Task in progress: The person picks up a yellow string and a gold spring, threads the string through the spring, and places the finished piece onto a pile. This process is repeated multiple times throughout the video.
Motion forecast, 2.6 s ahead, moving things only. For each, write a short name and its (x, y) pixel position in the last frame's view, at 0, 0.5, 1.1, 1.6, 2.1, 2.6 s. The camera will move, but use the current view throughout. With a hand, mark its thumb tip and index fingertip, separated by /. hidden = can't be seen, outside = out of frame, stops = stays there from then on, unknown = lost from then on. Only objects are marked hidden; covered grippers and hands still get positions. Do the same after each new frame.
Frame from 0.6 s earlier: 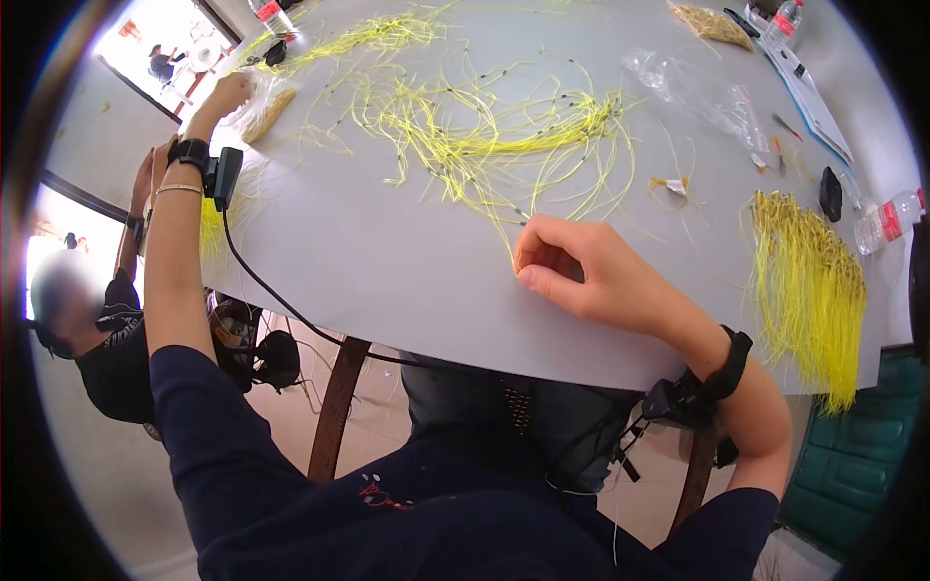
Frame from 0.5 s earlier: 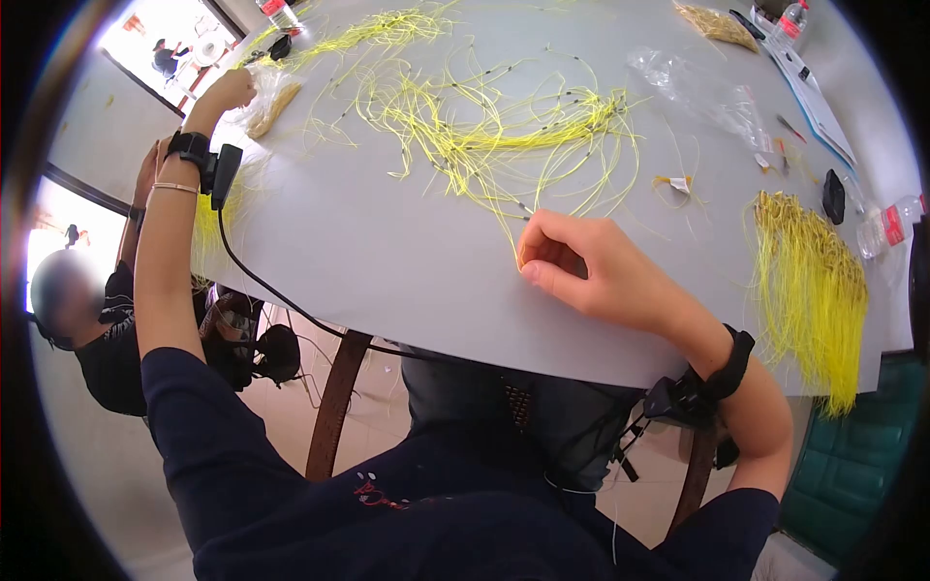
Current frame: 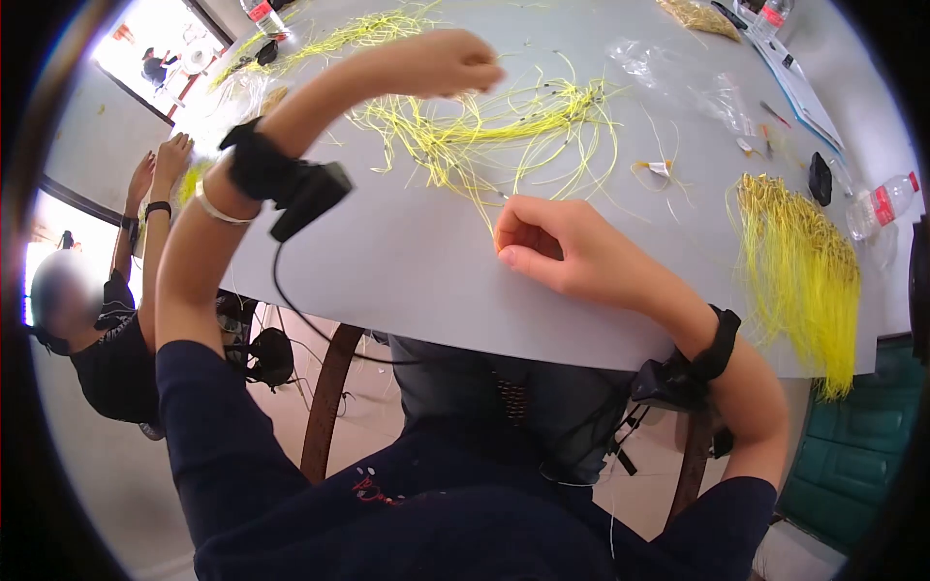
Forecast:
yellow string: (485, 221) (497, 223) (524, 232) (524, 204) stops
left hand: (496, 76)/(467, 88) (697, 128)/(685, 128) (592, 76)/(594, 94) (520, 129)/(517, 130) (524, 145)/(525, 130) (522, 137)/(535, 137)
right hand: (513, 258)/(515, 251) (518, 261)/(518, 254) (529, 209)/(530, 209) (539, 172)/(542, 176) (540, 167)/(541, 168) (544, 180)/(549, 185)

